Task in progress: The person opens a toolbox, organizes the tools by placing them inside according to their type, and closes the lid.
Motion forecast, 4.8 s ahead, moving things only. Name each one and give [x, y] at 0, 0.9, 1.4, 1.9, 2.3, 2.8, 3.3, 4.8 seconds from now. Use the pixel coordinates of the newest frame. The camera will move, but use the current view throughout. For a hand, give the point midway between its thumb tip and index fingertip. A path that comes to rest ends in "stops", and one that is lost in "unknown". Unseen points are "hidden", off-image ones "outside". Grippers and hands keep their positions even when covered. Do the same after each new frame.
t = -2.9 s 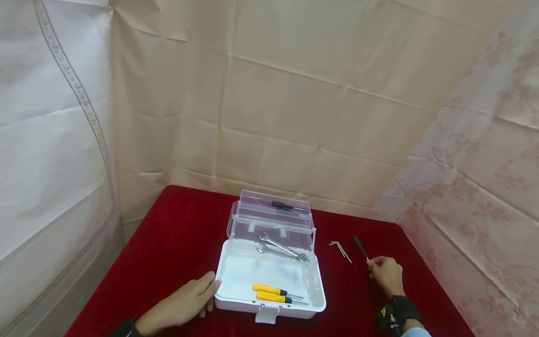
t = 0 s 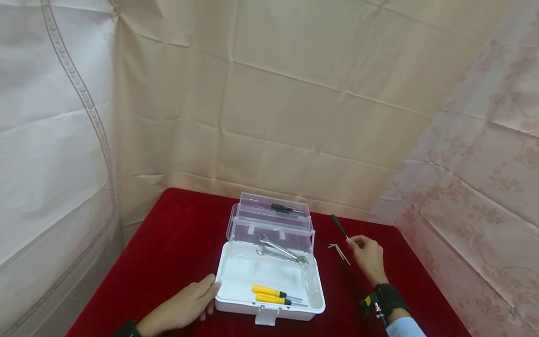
dark-handled screwdriver: [340, 227] [324, 216] [314, 212] [301, 211] [288, 209] [284, 206] stops
right hand: [350, 240] [335, 229] [326, 225] [315, 219] [306, 214] [318, 217] [348, 265] [360, 267]

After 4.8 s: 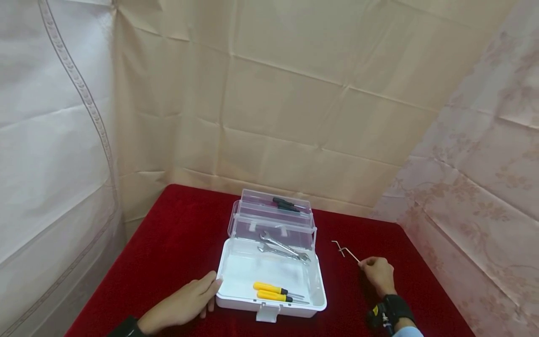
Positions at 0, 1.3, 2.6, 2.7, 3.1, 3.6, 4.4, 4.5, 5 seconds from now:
long metal hex key: [352, 256] [343, 234] [330, 223] [329, 222] [323, 221] [317, 219] [300, 215] [299, 215] [293, 221]
right hand: [362, 265] [351, 244] [339, 232] [338, 232] [332, 230] [324, 226] [311, 224] [310, 223] [304, 224]

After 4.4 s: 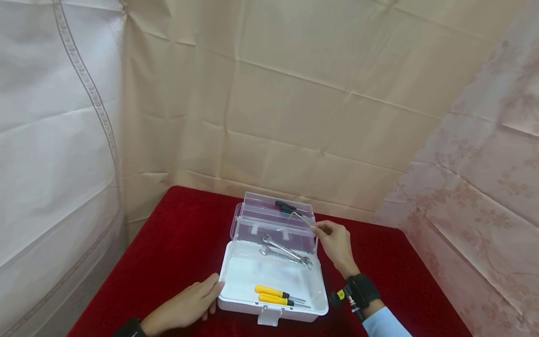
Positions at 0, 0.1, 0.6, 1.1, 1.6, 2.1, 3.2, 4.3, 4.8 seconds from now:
long metal hex key: [302, 218] [301, 219] [295, 224] stops
short metal hex key: hidden hidden hidden hidden [341, 251] [347, 253] [355, 253] [350, 243] [346, 240]
right hand: [313, 227] [312, 226] [306, 227] [327, 224] [346, 261] [354, 262] [364, 260] [358, 249] [354, 246]

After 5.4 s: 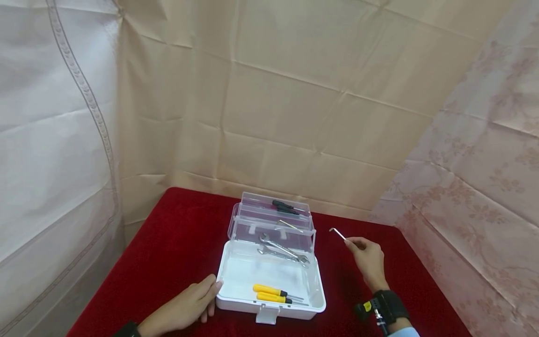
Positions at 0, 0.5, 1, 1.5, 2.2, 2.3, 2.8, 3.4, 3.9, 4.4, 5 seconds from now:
short metal hex key: [339, 233] [334, 230] [327, 226] [322, 225] [313, 223] [312, 221] [308, 221] [300, 226] stops
right hand: [347, 239] [342, 236] [335, 232] [330, 231] [319, 227] [318, 227] [314, 226] [309, 226] [319, 227] [310, 245] [310, 243]

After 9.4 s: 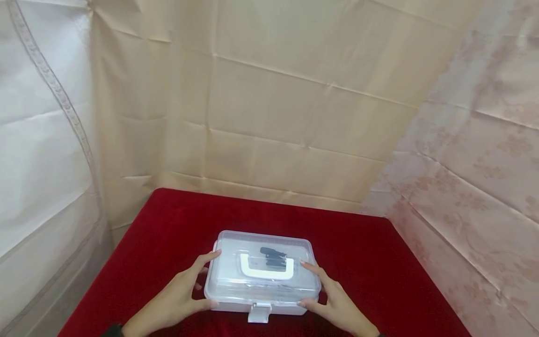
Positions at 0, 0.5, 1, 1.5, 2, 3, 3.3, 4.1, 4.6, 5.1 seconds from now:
right hand: [301, 281] [284, 292] [255, 317] [253, 321] [259, 329] [261, 293] [260, 294] [263, 301] [267, 303] [262, 303]

